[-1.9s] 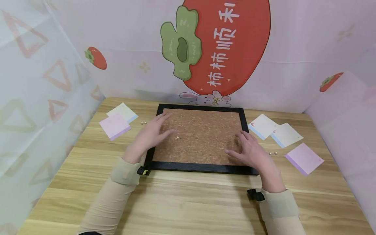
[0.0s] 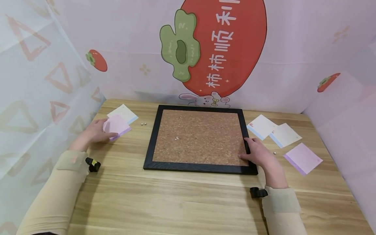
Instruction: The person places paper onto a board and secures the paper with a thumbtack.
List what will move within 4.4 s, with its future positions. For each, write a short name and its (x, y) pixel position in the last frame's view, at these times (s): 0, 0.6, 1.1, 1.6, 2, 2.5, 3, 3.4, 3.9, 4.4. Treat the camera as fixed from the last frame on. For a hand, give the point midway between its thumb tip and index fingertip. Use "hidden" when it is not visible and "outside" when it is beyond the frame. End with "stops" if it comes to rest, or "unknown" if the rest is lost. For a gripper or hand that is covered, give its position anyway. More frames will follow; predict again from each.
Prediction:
pink note paper with purple stripe: (116, 127) (116, 128) (117, 129) (117, 127) (116, 124) (112, 118) (109, 114) (111, 111) (125, 109) (139, 109)
left hand: (107, 126) (106, 128) (107, 128) (106, 124) (104, 120) (95, 112) (96, 113) (99, 110) (115, 108) (130, 108)

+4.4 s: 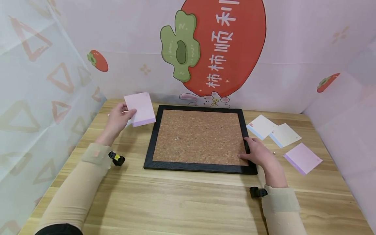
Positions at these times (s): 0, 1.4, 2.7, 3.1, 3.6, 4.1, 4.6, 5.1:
pink note paper with purple stripe: (140, 109) (169, 117) (171, 119) stops
left hand: (130, 108) (159, 115) (162, 113) (163, 112) (163, 116) (164, 121) (165, 122) unknown

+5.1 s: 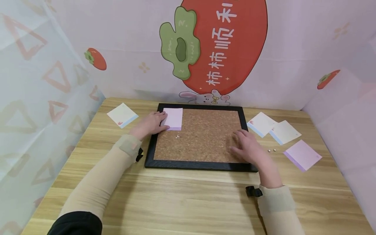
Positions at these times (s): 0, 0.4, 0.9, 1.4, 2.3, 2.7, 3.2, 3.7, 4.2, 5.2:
right hand: (229, 140) (200, 138) (176, 138) (172, 137) unknown

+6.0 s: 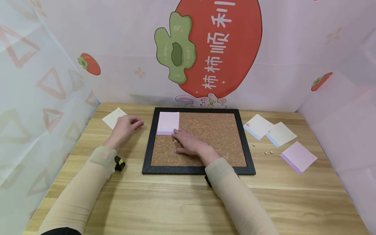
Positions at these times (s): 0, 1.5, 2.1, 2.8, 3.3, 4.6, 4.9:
small metal thumbtack: (143, 121) (162, 114) (166, 113) (170, 113) stops
left hand: (140, 122) (159, 115) (163, 113) (166, 112) stops

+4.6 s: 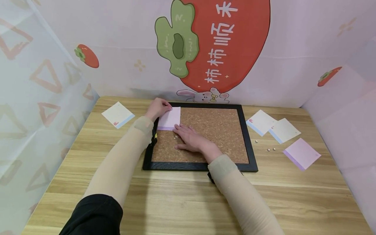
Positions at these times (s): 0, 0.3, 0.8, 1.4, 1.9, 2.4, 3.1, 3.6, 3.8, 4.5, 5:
left hand: (168, 107) (167, 108) (167, 107) (167, 108) (167, 108) (167, 108) (166, 108) (167, 108) (165, 105) (158, 118) (155, 129)

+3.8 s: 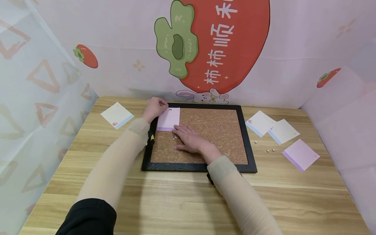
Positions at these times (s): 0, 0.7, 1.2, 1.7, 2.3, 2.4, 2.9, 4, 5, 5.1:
left hand: (164, 106) (157, 119) (154, 129) (153, 130) stops

